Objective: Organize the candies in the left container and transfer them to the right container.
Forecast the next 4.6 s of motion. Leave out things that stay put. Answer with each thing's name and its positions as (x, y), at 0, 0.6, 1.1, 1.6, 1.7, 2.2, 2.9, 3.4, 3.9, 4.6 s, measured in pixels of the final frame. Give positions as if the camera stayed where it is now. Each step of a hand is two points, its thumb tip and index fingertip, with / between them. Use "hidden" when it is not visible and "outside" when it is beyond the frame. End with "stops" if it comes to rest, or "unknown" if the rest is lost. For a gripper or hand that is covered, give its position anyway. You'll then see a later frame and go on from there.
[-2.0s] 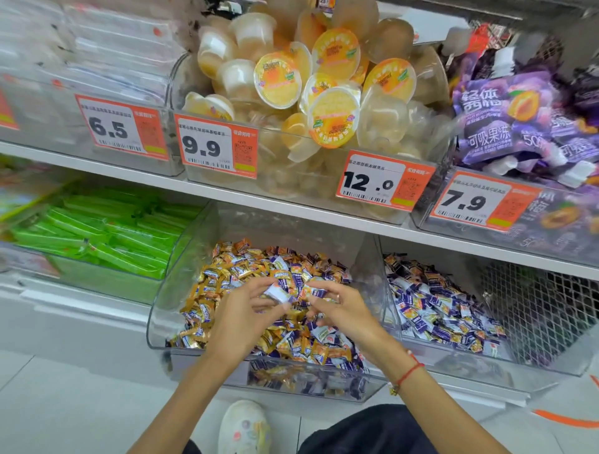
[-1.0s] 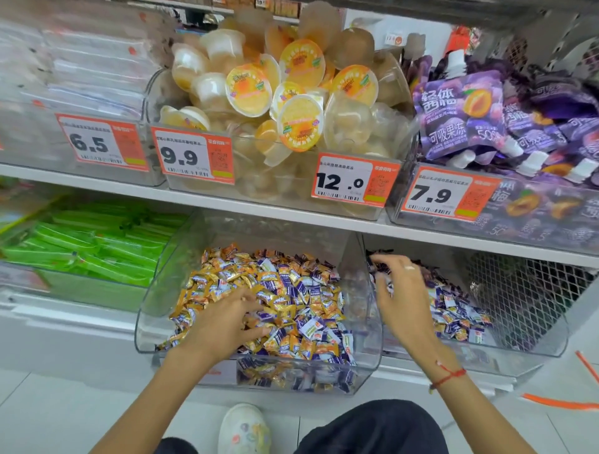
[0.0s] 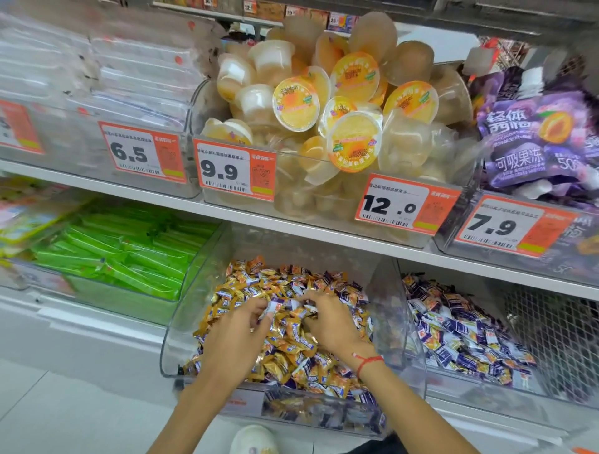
purple and white candy: (308, 303) (340, 318) hidden hidden hidden hidden hidden hidden hidden hidden
purple and white candy: (272, 307) (321, 328) hidden hidden hidden hidden hidden hidden hidden hidden
purple and white candy: hidden hidden hidden hidden hidden (314, 325) (339, 318) (438, 305) hidden hidden
left hand: (270, 307)/(269, 300) (334, 327)/(328, 321) (304, 338)/(306, 325) (310, 318)/(317, 300) (304, 323)/(311, 310) (292, 313)/(297, 312) (316, 317)/(322, 306) (299, 334)/(308, 320) (306, 310)/(311, 304) (278, 303)/(276, 296)
right hand: (303, 314)/(298, 296) (326, 319)/(319, 313) (416, 320)/(416, 303) (337, 310)/(330, 287) (324, 321)/(334, 293) (307, 332)/(301, 305) (327, 323)/(321, 304) (438, 299)/(436, 286) (391, 292)/(379, 283) (311, 318)/(317, 297)

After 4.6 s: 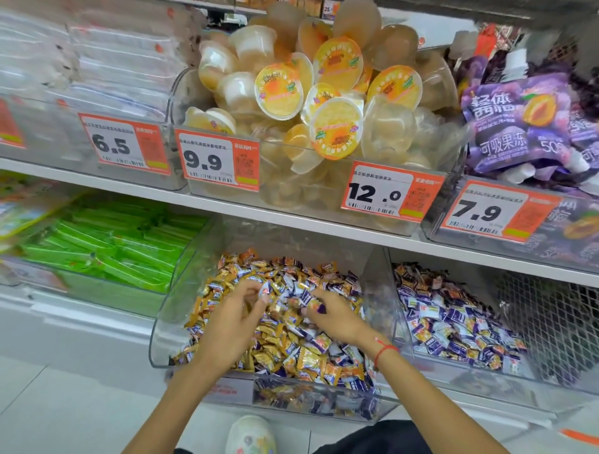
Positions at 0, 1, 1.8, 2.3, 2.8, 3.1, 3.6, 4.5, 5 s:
purple and white candy: (265, 290) (268, 313) (268, 319) (300, 315) (414, 302) hidden hidden hidden hidden
left hand: (267, 293)/(266, 286) (273, 319)/(269, 303) (274, 321)/(270, 310) (307, 321)/(303, 305) (423, 304)/(422, 280) (298, 306)/(301, 288) (307, 314)/(313, 298) (265, 322)/(267, 296) (257, 320)/(262, 299)
right hand: (303, 308)/(309, 288) (383, 284)/(375, 271) (321, 309)/(320, 307) (419, 321)/(428, 291) (455, 355)/(466, 328) (410, 327)/(400, 316) (365, 335)/(347, 319) (324, 304)/(327, 297) (315, 315)/(320, 288)

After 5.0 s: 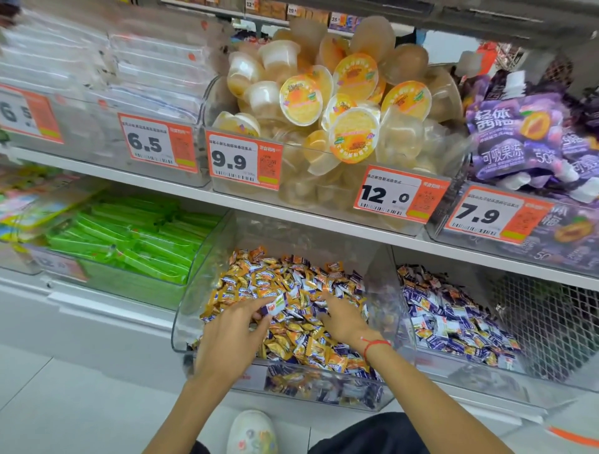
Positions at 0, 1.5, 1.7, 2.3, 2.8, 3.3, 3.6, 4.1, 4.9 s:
purple and white candy: hidden hidden hidden (344, 301) (314, 315) (345, 303) (399, 307) hidden hidden
purple and white candy: hidden hidden hidden hidden (289, 310) (306, 302) (385, 306) hidden hidden
left hand: (270, 312)/(274, 292) (268, 307)/(261, 294) (269, 306)/(263, 290) (286, 297)/(300, 280) (299, 310)/(302, 295) (308, 310)/(306, 290) (387, 313)/(388, 298) (308, 322)/(299, 303) (273, 309)/(268, 296)
right hand: (322, 311)/(326, 286) (302, 299)/(289, 268) (292, 298)/(290, 272) (330, 295)/(329, 316) (307, 318)/(303, 309) (338, 304)/(326, 296) (386, 296)/(378, 300) (413, 317)/(425, 293) (302, 300)/(309, 302)

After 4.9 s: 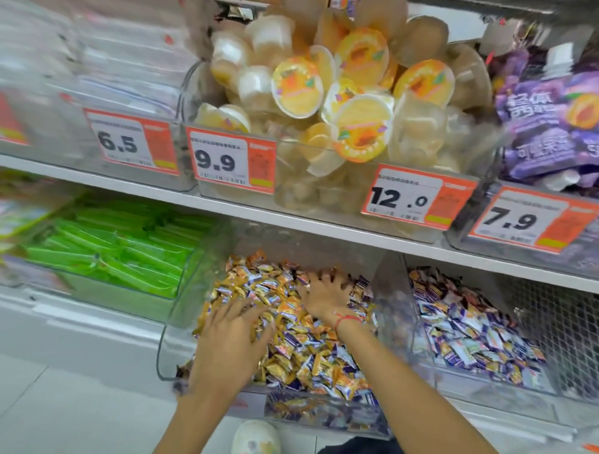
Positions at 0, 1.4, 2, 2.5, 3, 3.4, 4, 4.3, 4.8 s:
purple and white candy: hidden (329, 272) (365, 291) (341, 299) (518, 331) hidden hidden hidden hidden
purple and white candy: hidden hidden (277, 294) (260, 331) (457, 317) hidden hidden hidden hidden
purple and white candy: hidden hidden hidden hidden hidden hidden hidden (287, 302) (299, 291)
left hand: (273, 324)/(268, 307) (294, 281)/(299, 270) (281, 292)/(286, 284) (264, 333)/(272, 326) (461, 320)/(463, 304) (353, 328)/(356, 311) (224, 312)/(223, 285) (254, 295)/(269, 271) (256, 287)/(261, 272)
right hand: (305, 308)/(313, 309) (325, 272)/(318, 265) (352, 303)/(347, 291) (337, 302)/(338, 286) (508, 329)/(506, 314) (421, 326)/(431, 298) (281, 285)/(285, 273) (281, 301)/(280, 291) (290, 310)/(285, 292)

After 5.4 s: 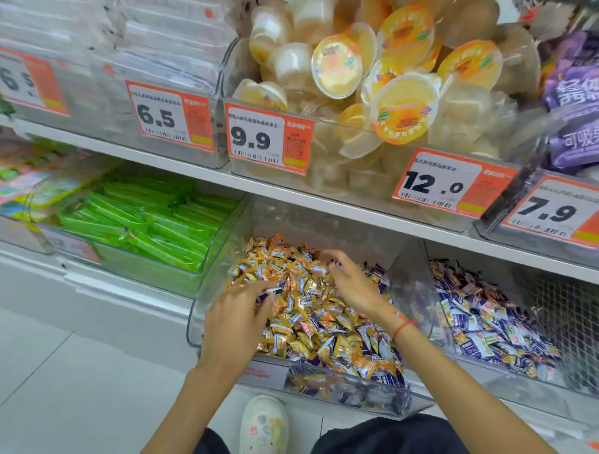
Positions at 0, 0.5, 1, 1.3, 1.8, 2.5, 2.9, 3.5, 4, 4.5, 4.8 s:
purple and white candy: (333, 263) (309, 275) (312, 282) (326, 282) (502, 321) hidden hidden hidden hidden hidden hidden
purple and white candy: hidden (268, 288) (267, 291) (267, 289) (423, 298) hidden hidden hidden hidden hidden hidden
gold wrapped candy: hidden hidden hidden hidden hidden hidden hidden (327, 290) (291, 281) hidden hidden
left hand: (273, 290)/(276, 276) (270, 290)/(273, 275) (266, 291)/(270, 276) (267, 290)/(269, 277) (419, 300)/(423, 284) (362, 341)/(350, 305) (342, 289)/(333, 263) (335, 295)/(335, 274) (294, 296)/(293, 268) (303, 304)/(302, 288) (302, 304)/(294, 281)
right hand: (330, 260)/(322, 251) (294, 282)/(292, 271) (295, 283)/(297, 272) (312, 277)/(320, 275) (483, 308)/(480, 320) (441, 285)/(445, 265) (429, 300)/(411, 280) (419, 309)/(405, 294) (351, 339)/(360, 338) (361, 294)/(348, 296) (364, 310)/(347, 297)

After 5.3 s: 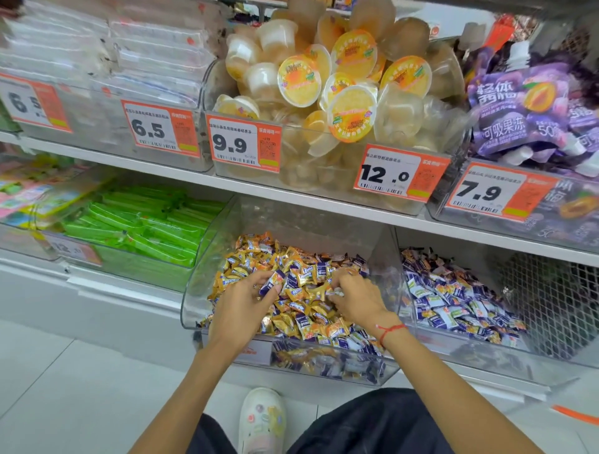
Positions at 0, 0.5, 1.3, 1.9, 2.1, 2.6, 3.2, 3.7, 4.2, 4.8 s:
purple and white candy: (272, 284) (273, 284) (233, 279) (281, 266) (282, 268) (285, 274) (288, 280) (277, 287) (304, 287) (446, 268)
purple and white candy: (335, 291) (354, 281) (295, 274) (336, 289) (334, 285) (329, 276) hidden hidden hidden hidden
purple and white candy: hidden hidden hidden hidden hidden hidden hidden hidden (341, 293) (449, 278)
left hand: (279, 283)/(273, 270) (279, 285)/(273, 270) (244, 276)/(248, 258) (287, 261)/(287, 246) (301, 263)/(307, 253) (300, 281)/(292, 271) (305, 272)/(292, 277) (286, 292)/(285, 278) (310, 292)/(304, 282) (324, 294)/(336, 286)
right hand: (329, 293)/(335, 285) (336, 286)/(333, 266) (284, 279)/(283, 264) (324, 286)/(322, 286) (339, 256)/(346, 277) (322, 275)/(334, 267) (431, 260)/(438, 261) (359, 284)/(354, 271) (339, 294)/(330, 282) (442, 272)/(441, 261)

